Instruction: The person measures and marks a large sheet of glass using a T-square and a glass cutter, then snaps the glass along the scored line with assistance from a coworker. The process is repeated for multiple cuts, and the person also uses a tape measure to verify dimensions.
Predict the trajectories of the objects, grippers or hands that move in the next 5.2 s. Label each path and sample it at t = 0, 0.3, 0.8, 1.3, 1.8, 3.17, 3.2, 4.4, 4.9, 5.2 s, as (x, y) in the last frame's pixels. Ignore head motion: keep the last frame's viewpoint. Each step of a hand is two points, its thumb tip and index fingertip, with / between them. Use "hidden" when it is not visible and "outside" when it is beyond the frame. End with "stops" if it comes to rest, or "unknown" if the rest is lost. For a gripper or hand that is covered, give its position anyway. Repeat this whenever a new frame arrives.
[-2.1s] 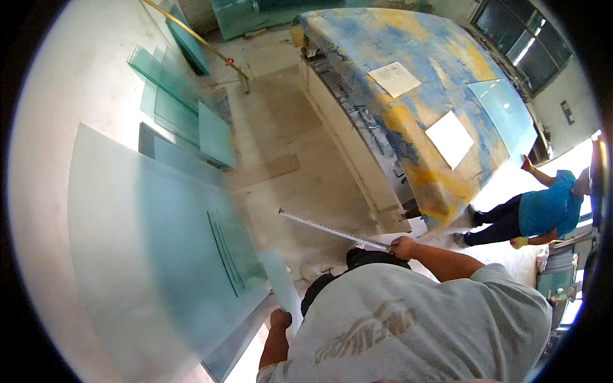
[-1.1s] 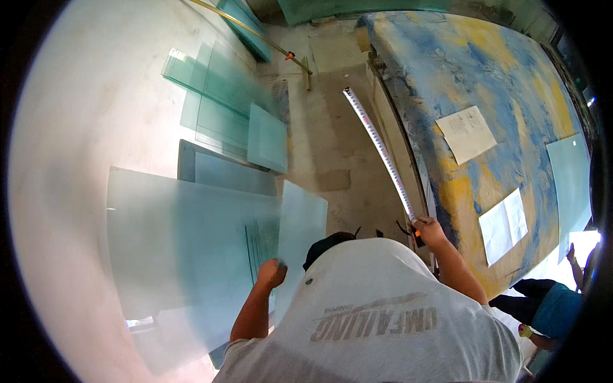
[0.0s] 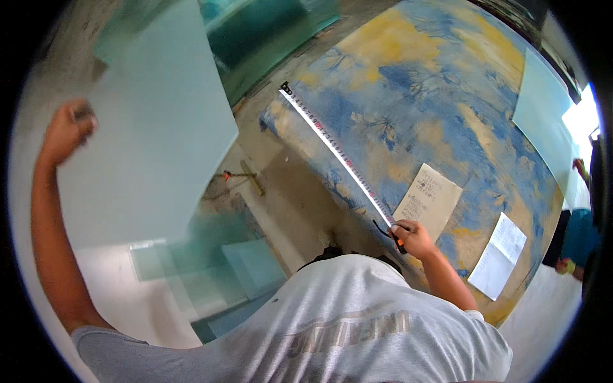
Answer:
frosted glass sheet: (148, 129) (194, 13) (393, 19) (354, 106) (349, 129) (359, 126) stops
orange and black tape measure: (399, 240) (413, 245) (359, 278) (398, 302) (381, 225) (374, 216) (374, 216) (427, 287) (434, 287) (434, 283)
left hand: (89, 126)/(85, 112) outside outside (296, 131)/(309, 127) (307, 177)/(320, 168) (295, 191)/(306, 175) (295, 191)/(306, 175) (336, 214)/(334, 184) unknown
right hand: (394, 229)/(392, 231) (417, 233)/(411, 236) (381, 277)/(373, 274) (425, 300)/(418, 295) (390, 228)/(392, 231) (378, 220)/(384, 224) (377, 222)/(383, 226) (414, 274)/(412, 272) (419, 272)/(414, 274) (417, 269)/(413, 271)

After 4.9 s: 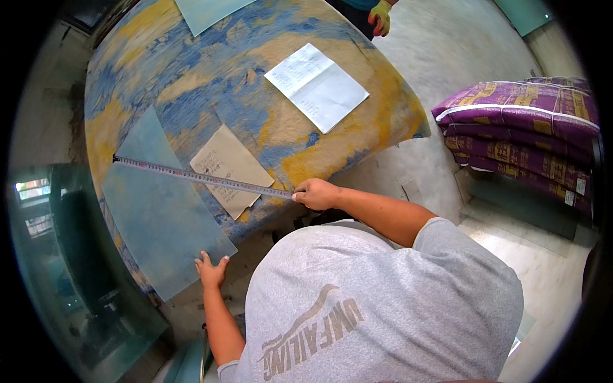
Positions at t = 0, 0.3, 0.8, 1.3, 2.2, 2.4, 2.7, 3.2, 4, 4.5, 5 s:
orange and black tape measure: (301, 197) (296, 197) (287, 220) (304, 187) (302, 182) (302, 193) (280, 181) (293, 152) stops
brass T-square glass cutter: (205, 345) (205, 345) (205, 345) (205, 345) (205, 345) (205, 345) (205, 345) (205, 345) (205, 345) (181, 347) (165, 357)
right hand: (295, 197)/(299, 200) (291, 200)/(295, 201) (289, 221)/(291, 216) (303, 189)/(306, 184) (302, 184)/(304, 181) (299, 198)/(303, 194) (272, 180)/(280, 164) (286, 146)/(288, 129) (197, 253)/(190, 244) (182, 275)/(182, 268) (179, 311)/(180, 303)

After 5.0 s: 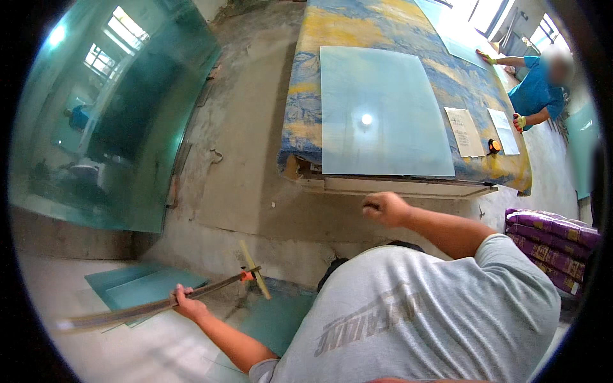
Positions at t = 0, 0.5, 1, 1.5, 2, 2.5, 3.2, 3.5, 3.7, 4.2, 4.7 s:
brass T-square glass cutter: (206, 289) (288, 252) (402, 162) (410, 154) (385, 125) (382, 130) (382, 123) (354, 121) (344, 122) (338, 122) (332, 124)
left hand: (177, 288)/(181, 293) (424, 184)/(396, 208) (537, 165)/(514, 144) (402, 232)/(396, 228) (382, 196)/(383, 200) (384, 200)/(384, 204) (385, 192)/(387, 197) (360, 188)/(362, 192) (347, 188)/(350, 192) (339, 187)/(341, 193) (338, 187)/(340, 192)
right hand: (367, 212)/(366, 205) (358, 264)/(341, 241) (433, 198)/(436, 200) (466, 65)/(464, 77) (383, 35)/(390, 43) (376, 43)/(383, 48) (369, 49)/(371, 54) (341, 60)/(348, 67) (331, 64)/(340, 72) (325, 70)/(336, 76) (323, 73)/(333, 79)

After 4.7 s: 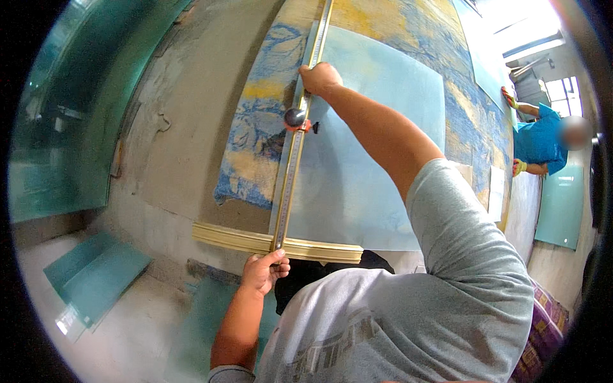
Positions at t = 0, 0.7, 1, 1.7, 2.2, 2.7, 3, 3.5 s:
brass T-square glass cutter: (298, 137) (387, 161) (432, 174) (474, 197) (462, 200) (444, 194) (445, 195) (433, 186)
left hand: (280, 251)/(282, 256) (367, 260)/(365, 263) (414, 262)/(411, 266) (435, 276)/(432, 276) (420, 275)/(418, 275) (410, 266)/(409, 268) (410, 267)/(409, 269) (405, 266)/(403, 267)
right hand: (304, 68)/(316, 77) (388, 94)/(388, 100) (428, 112)/(429, 117) (493, 123)/(487, 126) (481, 145)/(475, 145) (458, 135)/(452, 140) (460, 133)/(458, 142) (443, 126)/(440, 130)

